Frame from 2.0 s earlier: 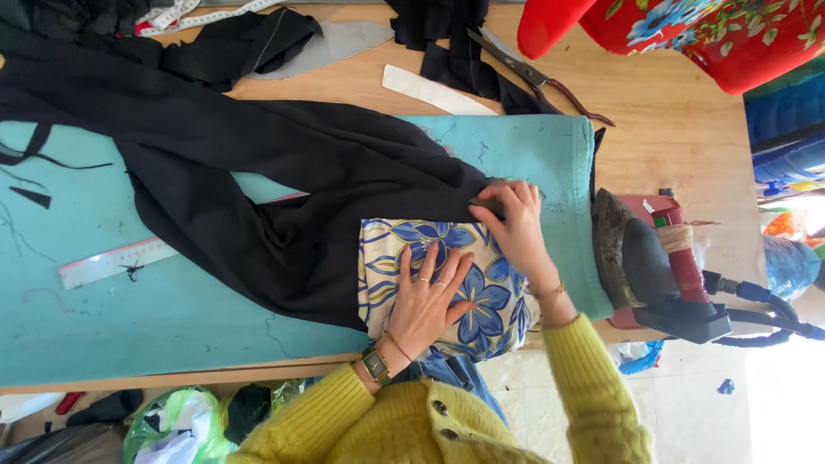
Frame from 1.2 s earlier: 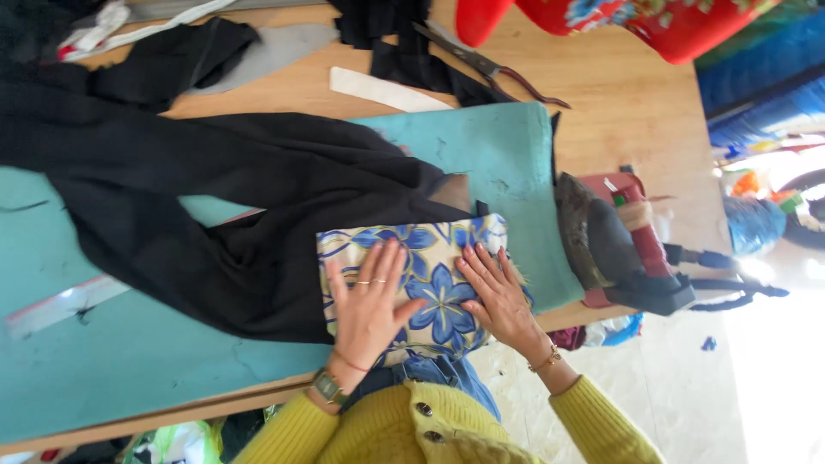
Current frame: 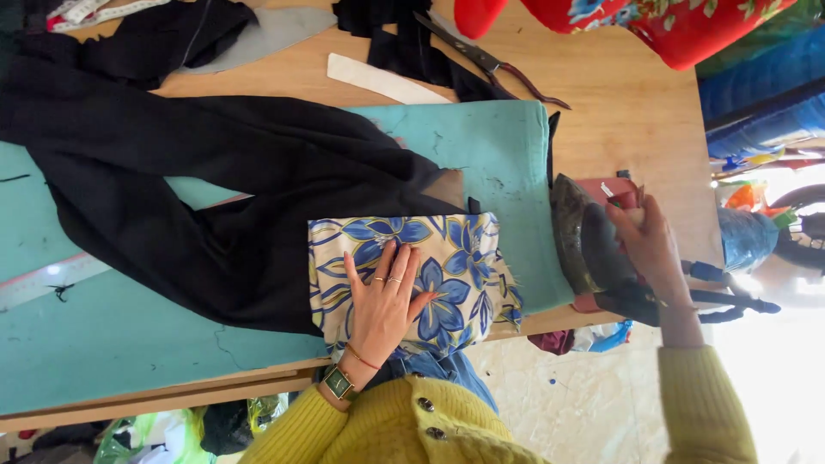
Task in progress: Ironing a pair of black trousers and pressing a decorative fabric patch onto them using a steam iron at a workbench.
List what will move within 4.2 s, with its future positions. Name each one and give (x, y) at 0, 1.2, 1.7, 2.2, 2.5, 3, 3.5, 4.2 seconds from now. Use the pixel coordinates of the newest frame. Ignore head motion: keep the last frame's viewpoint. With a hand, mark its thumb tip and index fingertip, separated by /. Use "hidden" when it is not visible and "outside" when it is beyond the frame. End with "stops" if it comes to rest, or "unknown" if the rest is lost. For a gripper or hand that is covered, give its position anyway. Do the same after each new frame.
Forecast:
steam iron: (608, 247) (407, 272) (376, 262) (491, 294) (416, 273) (397, 275) (403, 276) (386, 267)
left hand: (437, 293)/(416, 250) (272, 256)/(273, 226) (264, 249)/(263, 219) (257, 248)/(252, 214) (258, 248)/(256, 215) (259, 247)/(258, 214) (256, 246)/(250, 213) (258, 249)/(249, 214)
right hand: (612, 209)/(627, 220) (386, 282)/(409, 249) (350, 269)/(374, 238) (489, 297)/(509, 276) (398, 289)/(424, 256) (374, 288)/(403, 258) (386, 292)/(415, 261) (372, 278)/(396, 242)

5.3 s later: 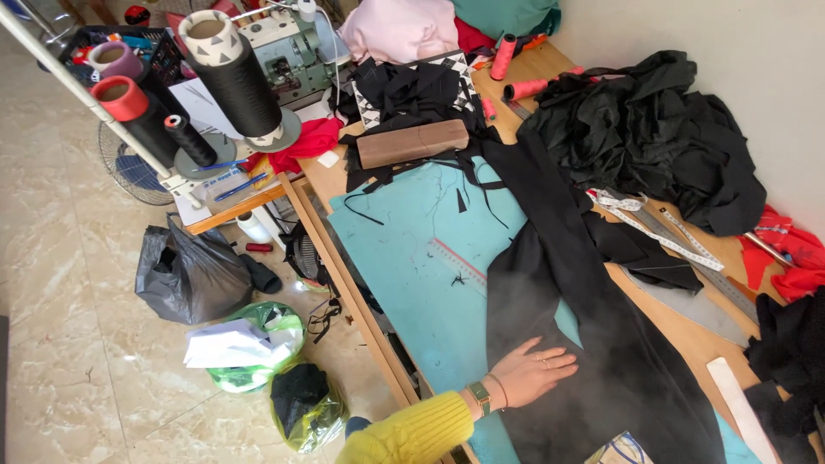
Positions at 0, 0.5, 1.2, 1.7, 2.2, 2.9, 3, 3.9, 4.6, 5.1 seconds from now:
blue floral pressing cloth: (623, 451) (623, 451) (623, 451) (623, 451) outside outside outside outside stops
black trousers: (586, 329) (586, 329) (586, 329) (586, 329) (586, 329) (586, 329) (586, 329) (586, 329) (586, 352) (582, 350)
left hand: (558, 382)/(576, 369) (557, 383)/(580, 370) (557, 391)/(586, 377) (584, 399)/(597, 380) (633, 447)/(628, 442) outside/(641, 460) outside/(627, 441) (575, 421)/(594, 396) (546, 352)/(541, 349) (545, 343)/(541, 341)

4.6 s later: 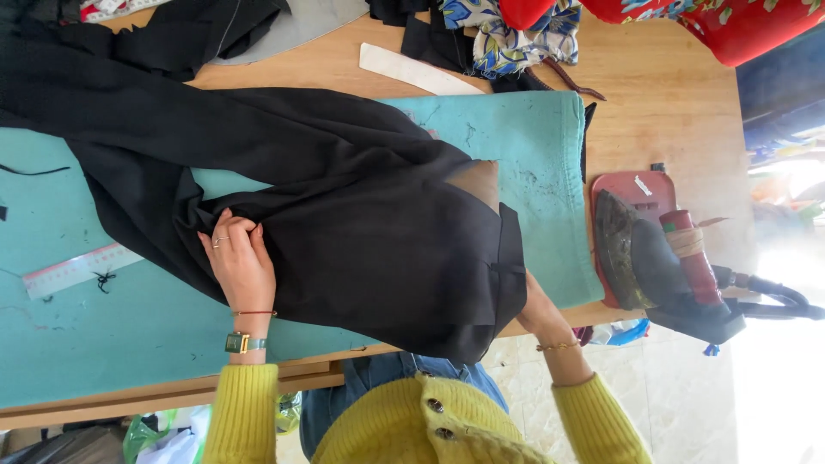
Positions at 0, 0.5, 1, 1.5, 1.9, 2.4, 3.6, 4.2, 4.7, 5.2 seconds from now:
blue floral pressing cloth: (516, 39) (516, 39) (516, 39) (516, 39) (516, 39) (516, 39) (516, 39) (495, 25) (521, 98) (476, 216)
brown pressing pad: (480, 184) (532, 243) (543, 229) stops
left hand: (260, 226)/(253, 231) (244, 225)/(241, 228) (484, 317)/(492, 272) (477, 320)/(483, 282) (389, 246)/(390, 257) (484, 281)/(482, 246) (477, 332)/(503, 289) (496, 350)/(509, 311) (475, 312)/(470, 278) (441, 289)/(441, 275)
right hand: (530, 282)/(531, 272) (550, 277)/(555, 270) (514, 291)/(538, 257) (502, 327)/(514, 323) (414, 357)/(417, 354) (526, 311)/(528, 311) (510, 313)/(517, 271) (506, 50)/(526, 26) (519, 190)/(505, 161) (458, 356)/(448, 314)

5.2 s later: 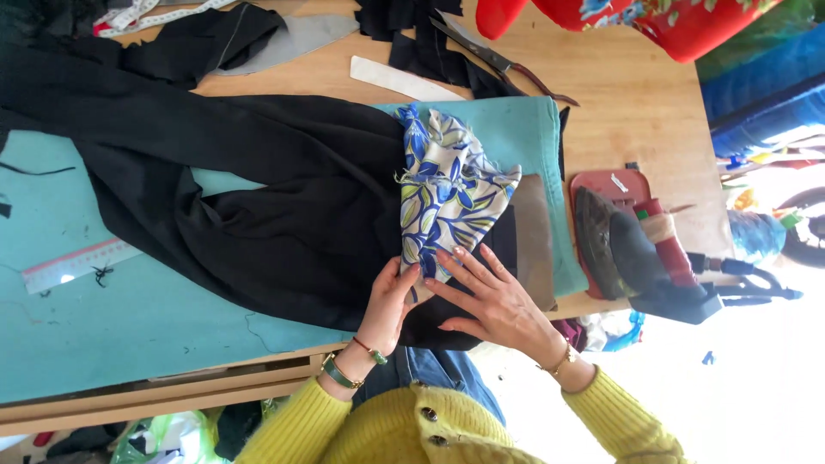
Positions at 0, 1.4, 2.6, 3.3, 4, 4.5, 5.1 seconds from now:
blue floral pressing cloth: (449, 193) (478, 226) (457, 209) stops
steam iron: (634, 254) (634, 254) (632, 246) (476, 265) (474, 265) (500, 270) (500, 276)
left hand: (419, 266)/(420, 256) (401, 257)/(387, 227) (488, 310)/(484, 256) (396, 266)/(378, 230) (369, 244)/(347, 206) (362, 241)/(342, 207) (340, 231)/(345, 252)
right hand: (435, 327)/(424, 284) (512, 298)/(511, 272) (655, 221)/(660, 206) (485, 273)/(497, 245) (484, 276)/(499, 245) (513, 286)/(526, 253) (514, 289)/(525, 252)

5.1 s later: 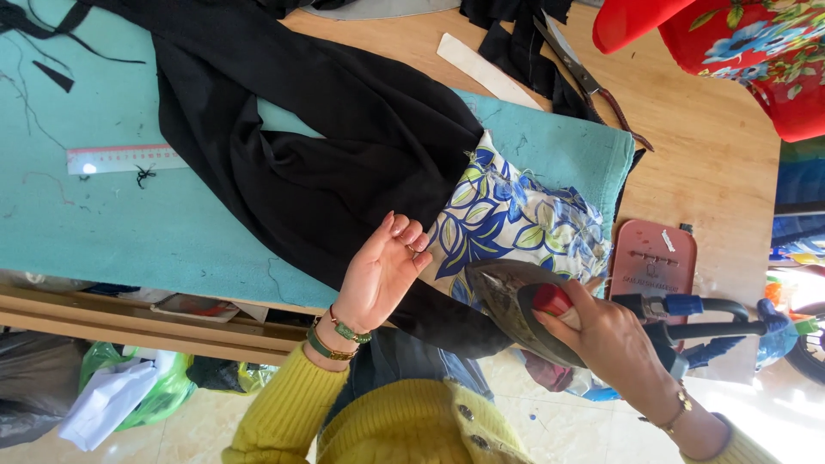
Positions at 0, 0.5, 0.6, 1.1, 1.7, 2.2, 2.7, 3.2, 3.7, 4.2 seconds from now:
steam iron: (539, 309) (523, 308) (514, 301) stops
left hand: (394, 216)/(393, 240) (396, 219)/(394, 243) (396, 220)/(393, 240) (393, 225)/(388, 249) (389, 225)/(385, 247) (399, 237)/(403, 250) (413, 261)/(411, 239) (420, 259)/(404, 235) (405, 246)/(397, 238) (408, 248)/(392, 233)
right hand: (542, 323)/(563, 290) (525, 321)/(547, 293) (511, 318)/(535, 291) (512, 315)/(538, 283) (511, 327)/(539, 283) (512, 328)/(538, 283) (515, 313)/(540, 286) stops

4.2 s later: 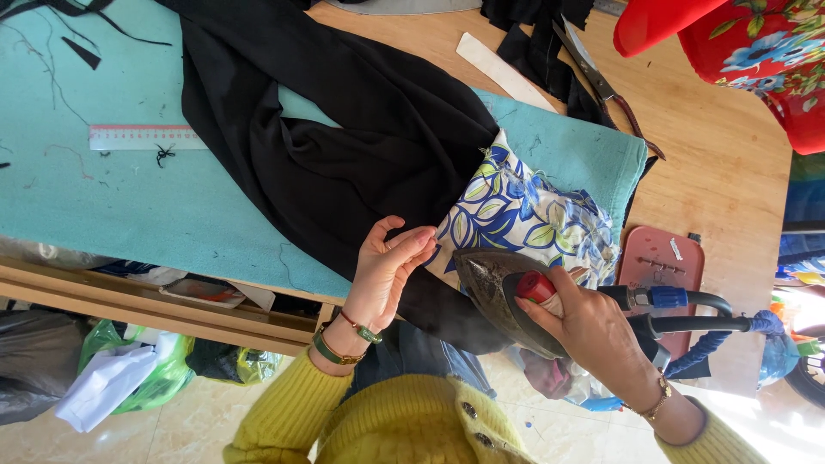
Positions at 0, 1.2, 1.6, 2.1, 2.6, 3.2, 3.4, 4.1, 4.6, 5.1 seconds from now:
blue floral pressing cloth: (525, 224) (525, 224) (525, 224) (519, 244) (558, 251) (649, 147) stops
steam iron: (523, 298) (532, 302) (581, 329) (670, 330) (672, 322) stops
black trousers: (351, 131) (351, 131) (351, 131) (351, 131) (351, 131) (351, 131) (351, 131) (351, 131) (352, 149) (366, 154)
brown pressing pad: hidden hidden hidden hidden hidden (568, 229) (568, 229) (562, 249) (565, 266) (535, 209)
left hand: (421, 238)/(405, 223) (412, 231)/(402, 228) (448, 248)/(436, 230) (441, 242)/(426, 225) (552, 310)/(554, 306) (416, 253)/(415, 211) (375, 227)/(375, 195) (428, 285)/(428, 241) (511, 348)/(540, 304) (554, 355)/(589, 330)
right hand: (524, 309)/(552, 284) (532, 312)/(558, 284) (588, 334)/(613, 323) (694, 297)/(705, 311) (606, 306)/(639, 261) (586, 257)/(611, 222) (540, 288)/(559, 251) (576, 287)/(591, 275) (588, 302)/(571, 286) (578, 276)/(556, 272)

